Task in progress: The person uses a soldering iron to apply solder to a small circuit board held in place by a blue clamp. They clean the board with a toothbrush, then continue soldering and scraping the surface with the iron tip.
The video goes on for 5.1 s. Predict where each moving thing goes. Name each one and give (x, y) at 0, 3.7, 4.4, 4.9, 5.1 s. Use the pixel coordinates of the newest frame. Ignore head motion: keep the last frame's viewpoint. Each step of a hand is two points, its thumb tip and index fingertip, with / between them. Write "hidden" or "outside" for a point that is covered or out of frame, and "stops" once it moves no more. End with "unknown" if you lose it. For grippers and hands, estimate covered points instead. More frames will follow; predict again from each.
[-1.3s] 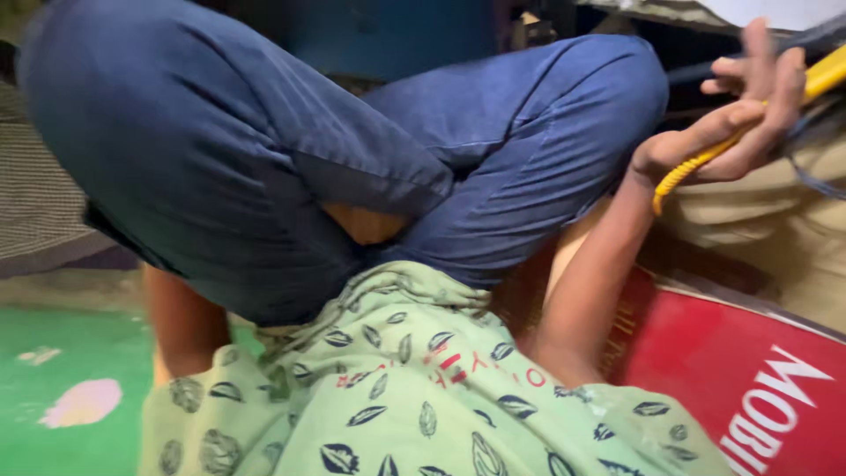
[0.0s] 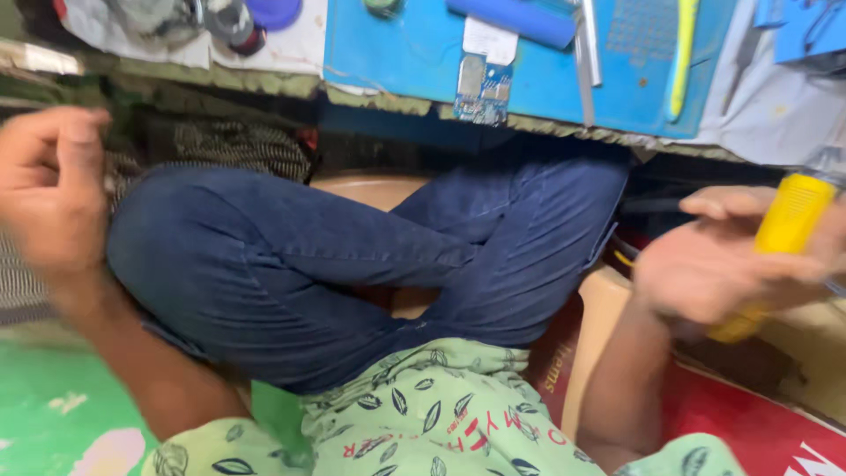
yellow soldering iron: (797, 212) (687, 186) (674, 177) (662, 174) (661, 171)
left hand: (101, 114)/(114, 120) (446, 63)/(495, 12) (454, 75)/(474, 46) (454, 59)/(475, 43) (451, 59)/(465, 49)
right hand: (797, 271)/(812, 213) (761, 190)/(696, 178) (745, 183)/(677, 166) (731, 180)/(671, 168) (730, 176)/(674, 169)

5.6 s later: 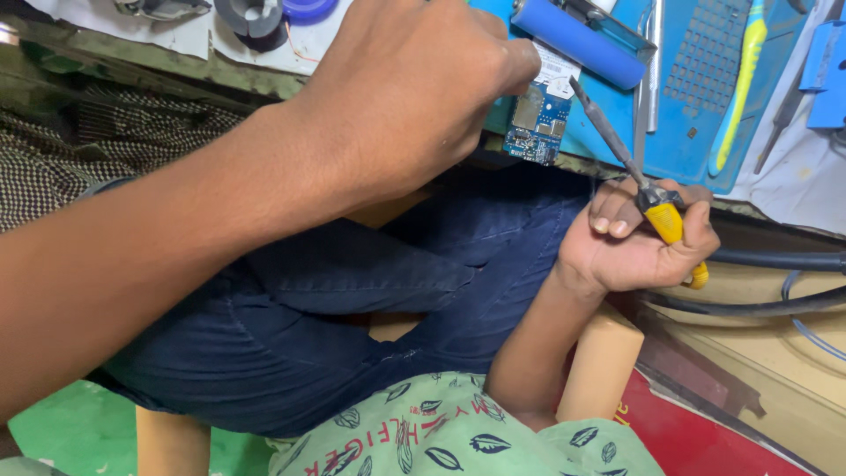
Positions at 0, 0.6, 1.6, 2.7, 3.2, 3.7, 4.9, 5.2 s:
left hand: (478, 99)/(496, 83) (476, 99)/(500, 79) (473, 109)/(495, 84) (466, 107)/(491, 87) (461, 107)/(485, 89) (463, 112)/(490, 91) (470, 112)/(492, 93) (472, 113)/(490, 95)

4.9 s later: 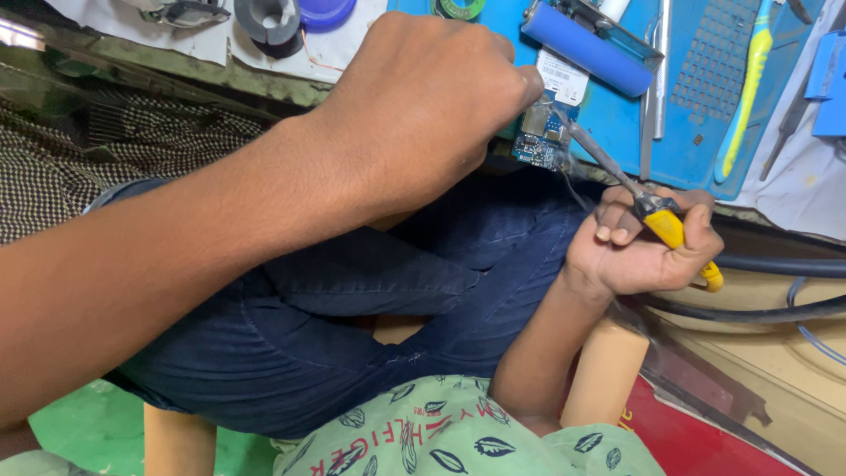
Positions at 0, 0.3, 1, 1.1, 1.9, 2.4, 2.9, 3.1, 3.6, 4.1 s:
yellow soldering iron: (653, 213) (654, 212) (652, 213) (652, 214) (651, 214) (650, 214) (647, 213) (643, 211) (674, 223) (687, 220)
left hand: (478, 118)/(500, 100) (479, 118)/(497, 101) (478, 113)/(493, 104) (479, 115)/(495, 103) (479, 122)/(487, 108) (483, 122)/(487, 109) (482, 118)/(488, 107) (483, 115)/(495, 105) (442, 106)/(479, 74) (443, 120)/(476, 81)
right hand: (718, 217)/(670, 219) (720, 217)/(671, 219) (718, 215)/(671, 218) (718, 215)/(669, 217) (717, 216)/(673, 218) (715, 216)/(671, 218) (712, 216)/(675, 215) (711, 213)/(670, 216) (711, 214)/(683, 221) (717, 213)/(691, 212)

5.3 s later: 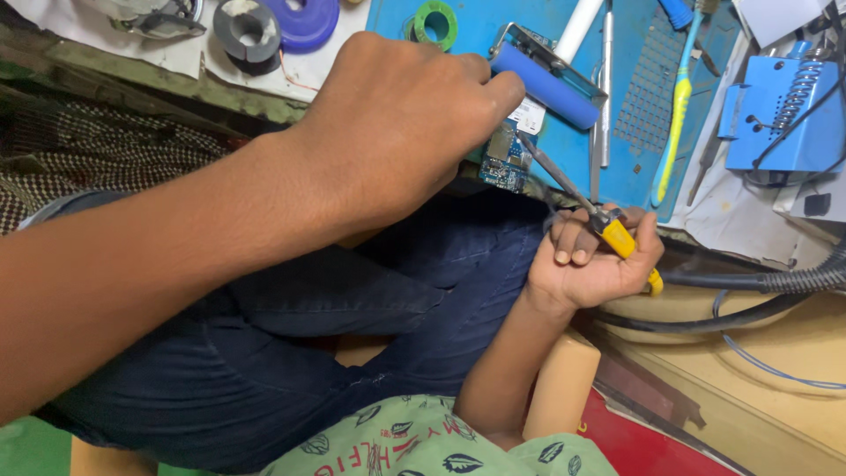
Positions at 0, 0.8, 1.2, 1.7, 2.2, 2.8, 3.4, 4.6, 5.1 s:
yellow soldering iron: (605, 226) (603, 228) (604, 225) (688, 120) (537, 5) outside (512, 2) (700, 298) (683, 297)
left hand: (452, 126)/(480, 100) (448, 137)/(480, 100) (431, 133)/(466, 96) (476, 178)/(507, 114) (471, 194)/(479, 174) (471, 198)/(474, 183) (465, 202)/(469, 187) (441, 158)/(480, 120) (467, 162)/(485, 133)
right hand: (663, 225)/(624, 222) (661, 226)/(614, 227) (654, 215)/(613, 229) (794, 105)/(711, 103) outside/(541, 2) outside outside (782, 305)/(720, 313) (760, 292)/(707, 307)

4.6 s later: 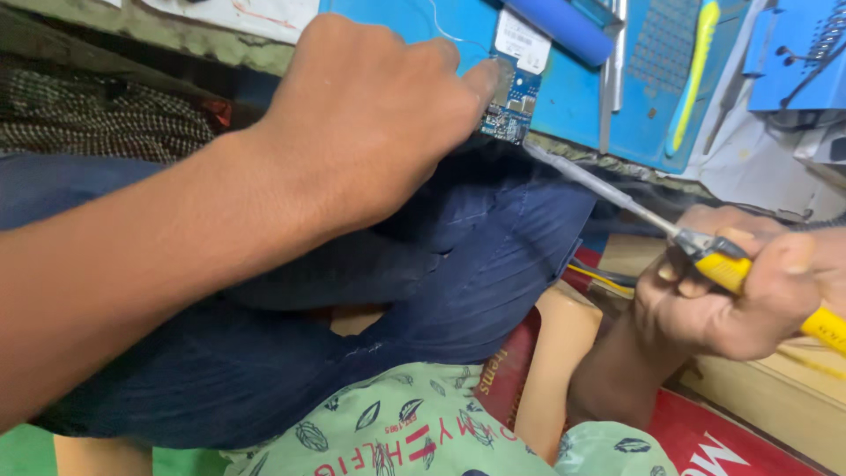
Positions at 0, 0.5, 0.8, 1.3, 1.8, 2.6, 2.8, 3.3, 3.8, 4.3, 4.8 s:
yellow soldering iron: (707, 254) (690, 254) (704, 251) (701, 258) (697, 261) (700, 256) (701, 258) (704, 257) (699, 257) (685, 260) (690, 265)
left hand: (432, 111)/(474, 66) (460, 114)/(480, 80) (469, 110)/(477, 90) (470, 110)/(475, 93) (477, 111)/(477, 95) (478, 107)/(477, 100) (473, 108)/(474, 97) (476, 112)/(474, 100) (475, 110)/(477, 94) (470, 109)/(478, 86) (466, 108)/(471, 92)
right hand: (795, 258)/(728, 269) (774, 246)/(715, 263) (784, 250)/(741, 259) (782, 257)/(732, 269) (748, 261)/(743, 248) (719, 264)/(758, 261) (747, 268)/(768, 255) (742, 272)/(776, 255) (716, 260)/(744, 256) (700, 247)/(721, 251) (741, 286)/(750, 267)

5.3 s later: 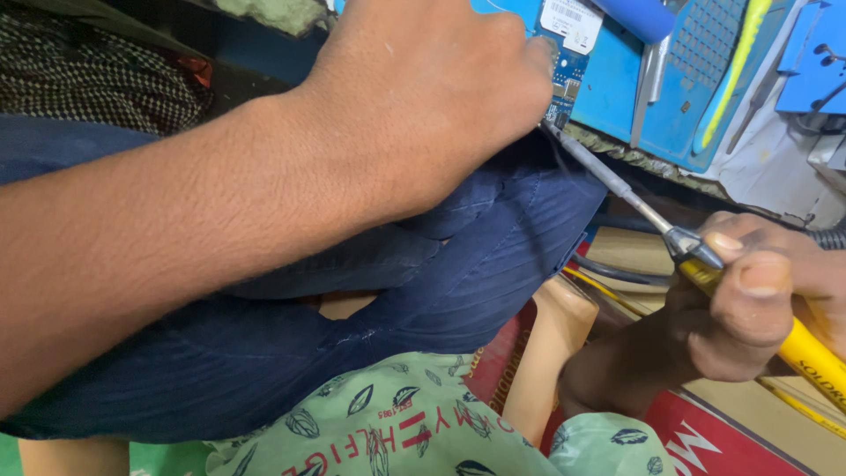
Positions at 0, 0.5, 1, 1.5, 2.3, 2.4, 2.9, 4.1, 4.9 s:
yellow soldering iron: (694, 257) (699, 261) (696, 266) (684, 268) (659, 272) (661, 270) (696, 271) (688, 265) (689, 272)
left hand: (493, 93)/(497, 73) (485, 88)/(494, 66) (481, 92)/(493, 68) (483, 87)/(493, 62) (482, 90)/(496, 61) (476, 93)/(498, 54) stops
right hand: (727, 264)/(731, 275) (708, 256)/(729, 259) (701, 294)/(731, 286) (713, 296)/(727, 310) (662, 303)/(679, 287) (653, 310)/(680, 307) (718, 277)/(758, 287) (721, 276)/(735, 266) (695, 284)/(715, 285)

